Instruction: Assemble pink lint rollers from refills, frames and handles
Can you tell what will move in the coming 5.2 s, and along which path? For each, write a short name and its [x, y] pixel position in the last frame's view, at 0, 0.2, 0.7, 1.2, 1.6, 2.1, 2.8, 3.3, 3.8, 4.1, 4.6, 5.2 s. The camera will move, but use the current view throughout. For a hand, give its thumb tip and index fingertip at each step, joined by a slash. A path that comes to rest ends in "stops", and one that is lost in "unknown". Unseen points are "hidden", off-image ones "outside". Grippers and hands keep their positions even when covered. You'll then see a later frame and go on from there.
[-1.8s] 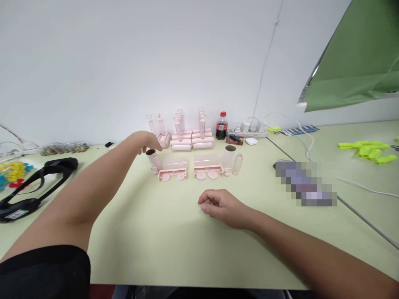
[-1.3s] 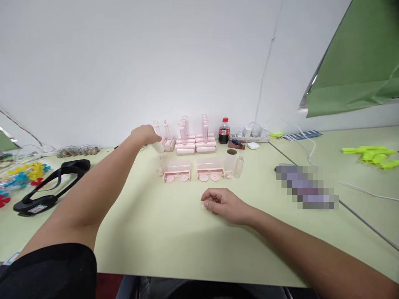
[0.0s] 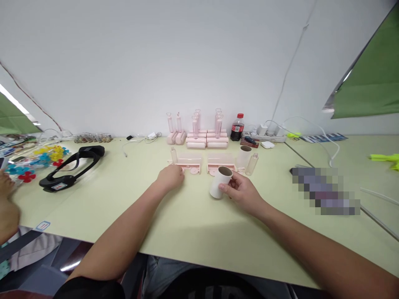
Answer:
white lint refill roll: [220, 183] [220, 183] [218, 186] [217, 190] [218, 193] [221, 189] [214, 188] [214, 191] stops
left hand: [182, 177]/[181, 181] [184, 184]/[183, 184] [197, 185]/[194, 186] [213, 184]/[211, 183] [212, 187]/[212, 186] [219, 195]/[226, 172] [215, 187]/[213, 169] [215, 188]/[214, 173] stops
right hand: [218, 184]/[218, 179] [218, 185]/[218, 180] [215, 188]/[215, 183] [212, 195]/[211, 187] [213, 195]/[211, 187] [216, 189]/[218, 187] [317, 175]/[302, 164] [323, 178]/[310, 172] [319, 171]/[327, 168] [309, 173]/[324, 171] [324, 184]/[336, 180] [328, 197]/[335, 179]

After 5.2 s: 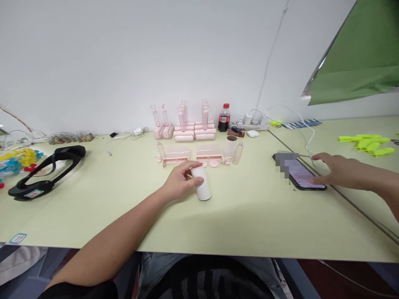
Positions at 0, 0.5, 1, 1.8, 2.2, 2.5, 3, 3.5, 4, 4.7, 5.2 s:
right hand: [305, 177]/[311, 161] [301, 174]/[311, 162] [297, 168]/[307, 158] [310, 180]/[306, 158] [307, 176]/[308, 156] [306, 177]/[307, 156] [305, 177]/[306, 156] [305, 176]/[306, 155] [307, 181]/[303, 156] [299, 175]/[301, 154] [305, 182]/[299, 156]

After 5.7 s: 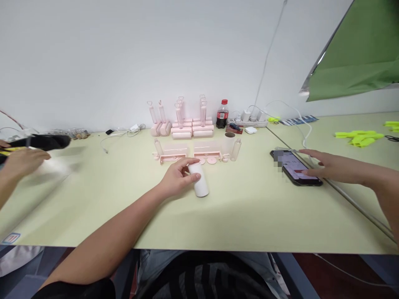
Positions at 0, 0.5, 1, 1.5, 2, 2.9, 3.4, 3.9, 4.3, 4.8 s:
right hand: [298, 170]/[297, 151] [301, 162]/[290, 160] [304, 159]/[295, 153] [299, 165]/[286, 161] [303, 168]/[291, 164] [299, 175]/[295, 153] [300, 174]/[294, 153] [300, 174]/[295, 154] [300, 172]/[294, 155] [305, 167]/[291, 157]

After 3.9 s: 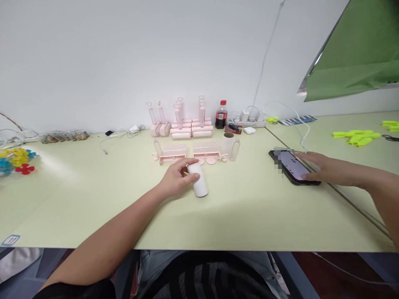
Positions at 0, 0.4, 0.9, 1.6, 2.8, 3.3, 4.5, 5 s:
white lint refill roll: [199, 180] [199, 180] [199, 180] [199, 180] [192, 198] [201, 173] [205, 167] [205, 168]
left hand: [199, 175]/[198, 162] [199, 175]/[198, 162] [199, 175]/[198, 162] [199, 175]/[198, 162] [202, 170]/[199, 176] [182, 169]/[182, 165] [189, 162]/[184, 161] [193, 166]/[188, 163]
right hand: [298, 173]/[294, 154] [298, 171]/[292, 154] [304, 166]/[289, 157] [297, 145]/[291, 136] [197, 203]/[186, 176] [201, 184]/[197, 172] [203, 179]/[205, 172] [202, 180]/[203, 174]

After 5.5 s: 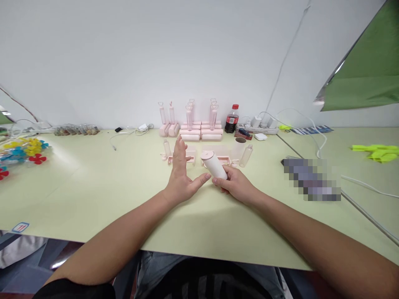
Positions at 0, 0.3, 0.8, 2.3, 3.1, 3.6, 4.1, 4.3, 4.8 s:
white lint refill roll: [214, 166] [216, 168] [211, 164] [219, 177] [215, 185] [216, 190] [216, 193] [215, 194] [210, 198]
pink roller frame: [189, 159] [189, 159] [189, 159] [185, 173] [202, 173] [204, 174] [208, 177] stops
left hand: [210, 177]/[184, 140] [215, 186]/[213, 155] [204, 173]/[199, 149] [179, 181]/[175, 182] [207, 166]/[205, 171] [212, 171]/[211, 173] [216, 181]/[214, 170] [215, 179]/[215, 167] [218, 177]/[217, 173]
right hand: [212, 179]/[215, 176] [213, 180]/[215, 178] [214, 176]/[212, 166] [228, 169]/[212, 172] [224, 164]/[200, 179] [223, 163]/[196, 179] [217, 171]/[202, 178] [217, 170]/[200, 178] [216, 170]/[193, 183]

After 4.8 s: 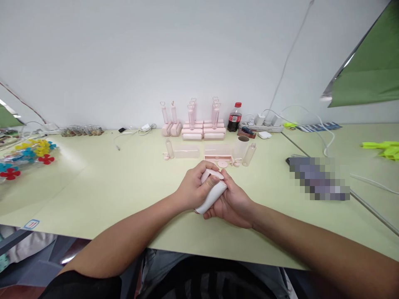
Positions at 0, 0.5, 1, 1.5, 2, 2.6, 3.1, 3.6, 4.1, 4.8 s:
white lint refill roll: [212, 197] [211, 198] [212, 198] [212, 199] [211, 199] [212, 184] [225, 173] [229, 172] [231, 170] [227, 172]
pink roller frame: [209, 176] [211, 175] [212, 174] [212, 175] [212, 175] [204, 182] [216, 177] [219, 175] [222, 174] [219, 177]
clear pink roller handle: [169, 149] [169, 149] [169, 149] [169, 149] [169, 149] [169, 149] [168, 146] [181, 147] [209, 173] [206, 176]
left hand: [220, 176]/[219, 172] [220, 174]/[219, 174] [219, 173]/[220, 174] [218, 174]/[220, 176] [217, 175]/[220, 177] [208, 165]/[211, 164] [173, 147]/[165, 139] [185, 151]/[181, 148] [211, 176]/[211, 170] [210, 179]/[212, 173]
right hand: [218, 168]/[195, 182] [221, 167]/[193, 184] [221, 167]/[193, 184] [222, 167]/[194, 184] [222, 167]/[193, 187] [203, 189]/[202, 178] [216, 175]/[217, 166] [221, 170]/[220, 162] [224, 168]/[221, 162] [219, 172]/[217, 165]

